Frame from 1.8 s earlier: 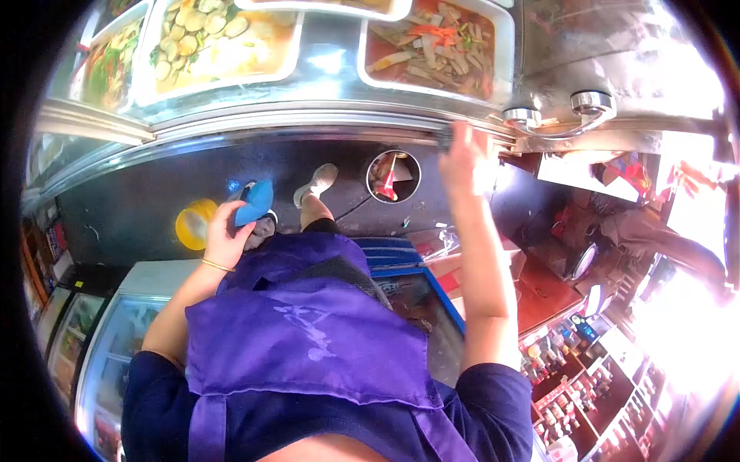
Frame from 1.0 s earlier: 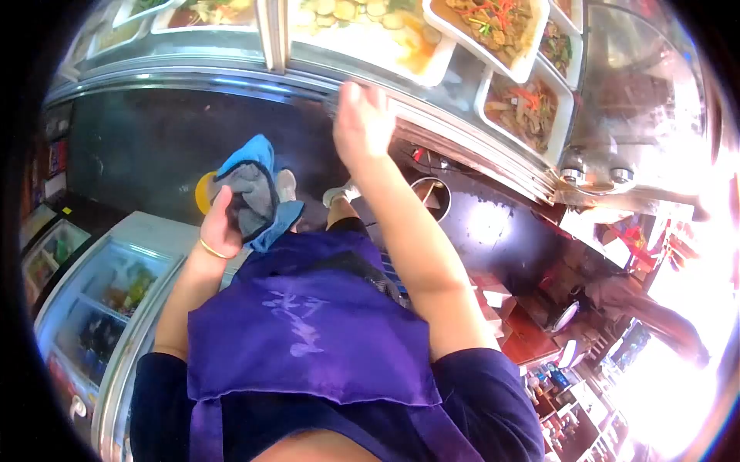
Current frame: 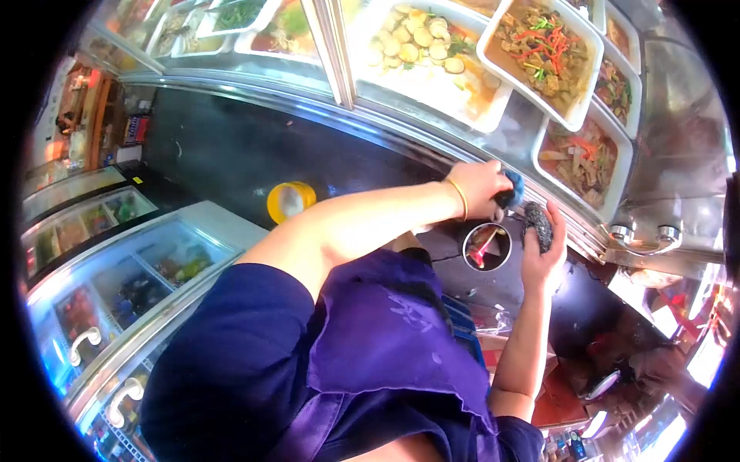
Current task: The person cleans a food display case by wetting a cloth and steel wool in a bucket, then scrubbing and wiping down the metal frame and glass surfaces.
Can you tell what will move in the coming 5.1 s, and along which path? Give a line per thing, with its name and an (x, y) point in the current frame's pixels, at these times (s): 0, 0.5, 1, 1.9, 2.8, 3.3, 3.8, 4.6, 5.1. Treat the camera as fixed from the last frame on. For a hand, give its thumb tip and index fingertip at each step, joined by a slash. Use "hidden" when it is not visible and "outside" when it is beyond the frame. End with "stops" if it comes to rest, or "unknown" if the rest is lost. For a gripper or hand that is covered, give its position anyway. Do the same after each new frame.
blue and grey cleaning cloth: (510, 189) (403, 189) (374, 187) (258, 217) (363, 181) (522, 242) (552, 275) (283, 29) (317, 117)
steel wool scrubber: (538, 225) (430, 237) (405, 215) (351, 207) (365, 142) (553, 229) (593, 253) (463, 268) (439, 288)
left hand: (497, 210)/(500, 192) (382, 154)/(428, 160) (354, 175)/(376, 170) (211, 169)/(221, 189) (342, 172)/(362, 166) (515, 231)/(526, 240) (560, 288)/(556, 291) (296, 48)/(290, 40) (307, 118)/(312, 113)
right hand: (533, 230)/(549, 205) (435, 252)/(430, 202) (412, 230)/(399, 183) (359, 193)/(342, 161) (370, 150)/(374, 114) (553, 243)/(564, 213) (591, 265)/(604, 243) (463, 276)/(470, 251) (437, 297)/(450, 273)

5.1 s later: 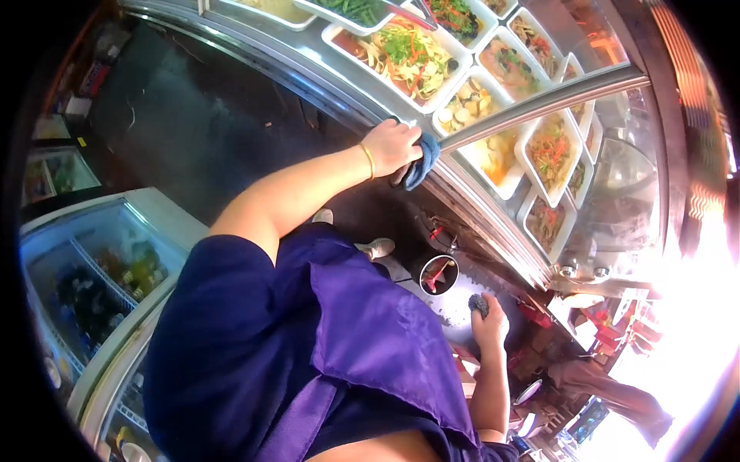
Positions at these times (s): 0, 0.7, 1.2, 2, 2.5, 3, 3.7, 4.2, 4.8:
blue and grey cleaning cloth: (419, 159) (430, 107) (361, 113) (273, 78) (368, 199) (286, 243) (302, 234) (316, 234) (304, 242)
steel wool scrubber: (478, 305) (474, 331) (482, 326) (494, 291) (402, 219) (277, 209) (261, 205) (237, 216) (257, 200)
left hand: (408, 156)/(412, 153) (430, 122)/(429, 93) (349, 134)/(349, 112) (292, 84)/(294, 97) (357, 200)/(349, 205) (303, 249)/(295, 242) (297, 231)/(305, 229) (308, 232)/(320, 229) (300, 231)/(308, 230)
right hand: (478, 311)/(485, 295) (475, 336)/(482, 323) (484, 328)/(491, 314) (496, 286)/(497, 272) (406, 207)/(399, 207) (272, 206)/(271, 202) (264, 208)/(259, 200) (236, 216)/(234, 215) (262, 214)/(259, 209)

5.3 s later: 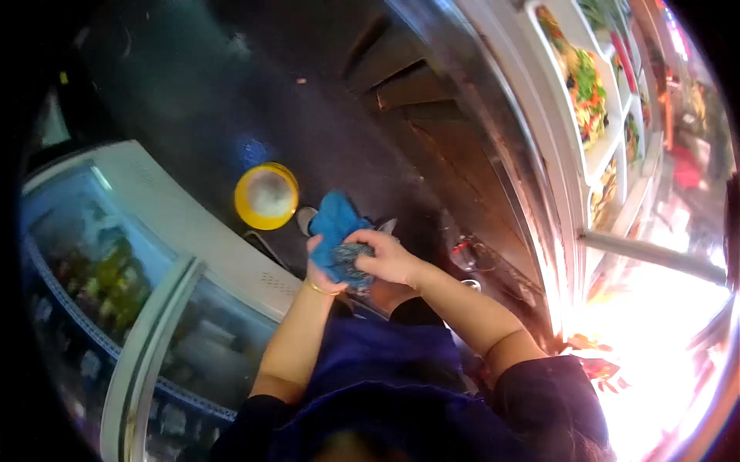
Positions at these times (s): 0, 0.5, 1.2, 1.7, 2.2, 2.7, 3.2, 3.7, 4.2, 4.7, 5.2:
blue and grey cleaning cloth: (335, 231) (475, 224) (507, 265) (526, 293) (529, 311) (520, 305) (521, 352) (566, 365) (568, 340) (561, 308) (555, 299)
steel wool scrubber: (353, 261) (528, 220) (543, 286) (547, 298) (557, 318) (558, 330) (559, 340) (561, 341) (525, 366) (573, 341) (568, 345)
left hand: (314, 234)/(347, 221) (476, 198)/(498, 205) (519, 261)/(520, 258) (532, 296)/(532, 290) (536, 307)/(535, 306) (522, 308)/(520, 304) (533, 349)/(519, 341) (574, 375)/(566, 351) (557, 341)/(556, 340) (551, 316)/(552, 315) (554, 307)/(555, 302)
right hand: (358, 261)/(345, 246) (523, 243)/(538, 222) (546, 296)/(552, 288) (546, 308)/(553, 300) (548, 326)/(557, 320) (551, 330)/(557, 327) (556, 343)/(561, 342) (554, 343)/(560, 342) (525, 368)/(526, 367) (568, 339)/(573, 342) (567, 346)/(571, 348)

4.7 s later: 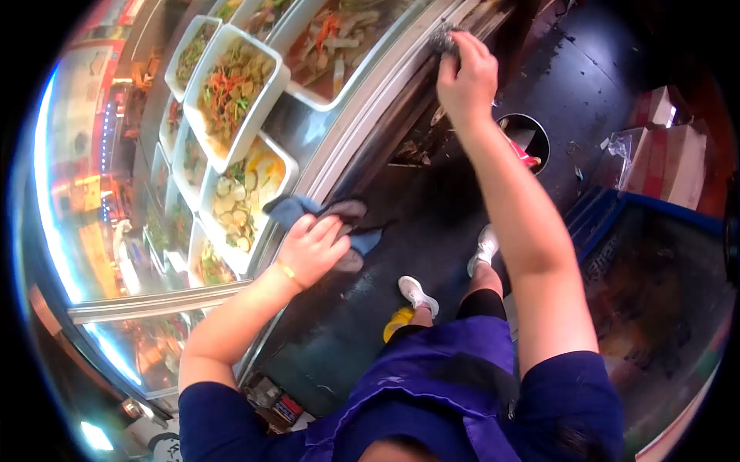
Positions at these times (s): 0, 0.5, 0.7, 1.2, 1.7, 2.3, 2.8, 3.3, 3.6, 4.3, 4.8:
blue and grey cleaning cloth: (330, 225) (313, 263) (312, 264) (312, 265) (310, 263) (311, 262) (309, 260) (504, 6) (460, 46) (320, 218) (323, 226)
steel wool scrubber: (445, 40) (466, 42) (431, 82) (469, 31) (484, 15) (445, 64) (478, 30) (499, 163) (536, 158) (477, 39) (501, 25)
left hand: (338, 249)/(340, 242) (310, 281)/(311, 271) (310, 281)/(313, 271) (313, 285)/(315, 272) (315, 285)/(315, 273) (312, 284)/(314, 274) (312, 279)/(314, 273) (486, 34)/(500, 23) (444, 84)/(460, 77) (331, 246)/(323, 241) (324, 240)/(323, 242)
right hand: (447, 57)/(448, 36) (466, 47)/(472, 26) (425, 103)/(441, 72) (463, 52)/(476, 32) (480, 31)/(483, 14) (438, 86)/(454, 61) (476, 46)/(485, 35) (504, 163)/(504, 153) (540, 157)/(538, 144) (482, 50)/(485, 44) (503, 26)/(505, 28)

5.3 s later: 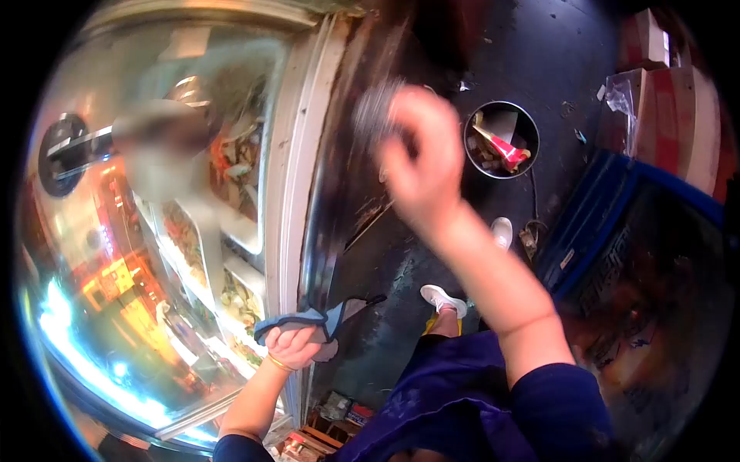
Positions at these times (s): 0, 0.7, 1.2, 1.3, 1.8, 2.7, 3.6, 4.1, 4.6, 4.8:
blue and grey cleaning cloth: (310, 328) (296, 340) (298, 352) (297, 353) (296, 352) (333, 90) (308, 396) (373, 407) (362, 396) (354, 403)
steel wool scrubber: (379, 112) (322, 319) (318, 327) (318, 328) (316, 309) (456, 262) (320, 328) (316, 371) (315, 379) (311, 392)
left hand: (318, 348)/(313, 345) (319, 362)/(308, 354) (316, 373)/(308, 367) (315, 374)/(308, 369) (314, 373)/(308, 368) (352, 150)/(355, 122) (329, 407)/(323, 395) (361, 409)/(366, 405) (352, 400)/(359, 389) (343, 403)/(342, 393)
right hand: (393, 136)/(390, 112) (338, 325)/(326, 322) (329, 332)/(318, 327) (331, 340)/(318, 337) (328, 311)/(323, 313) (456, 265)/(458, 247) (325, 331)/(314, 324) (325, 375)/(320, 375) (323, 383)/(316, 379) (320, 393)/(309, 391)

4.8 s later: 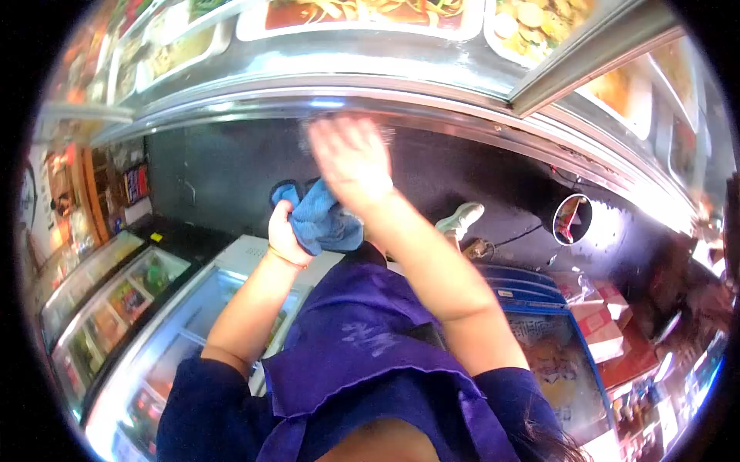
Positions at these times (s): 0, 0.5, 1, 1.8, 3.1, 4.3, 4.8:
blue and grey cleaning cloth: (320, 219) (316, 242) (250, 213) (214, 220) (148, 141) (532, 156) (449, 141)
steel wool scrubber: (312, 135) (390, 145) (325, 137) (282, 135) (164, 139) (642, 240) (623, 214)
left hand: (287, 200)/(323, 187) (286, 237)/(314, 219) (216, 221)/(236, 198) (198, 230)/(218, 204) (140, 142)/(151, 139) (574, 168)/(565, 157) (442, 148)/(419, 128)
right hand: (326, 156)/(316, 129) (409, 149)/(396, 132) (342, 146)/(326, 123) (294, 146)/(275, 125) (174, 137)/(168, 134) (651, 246)/(657, 217) (624, 224)/(633, 201)

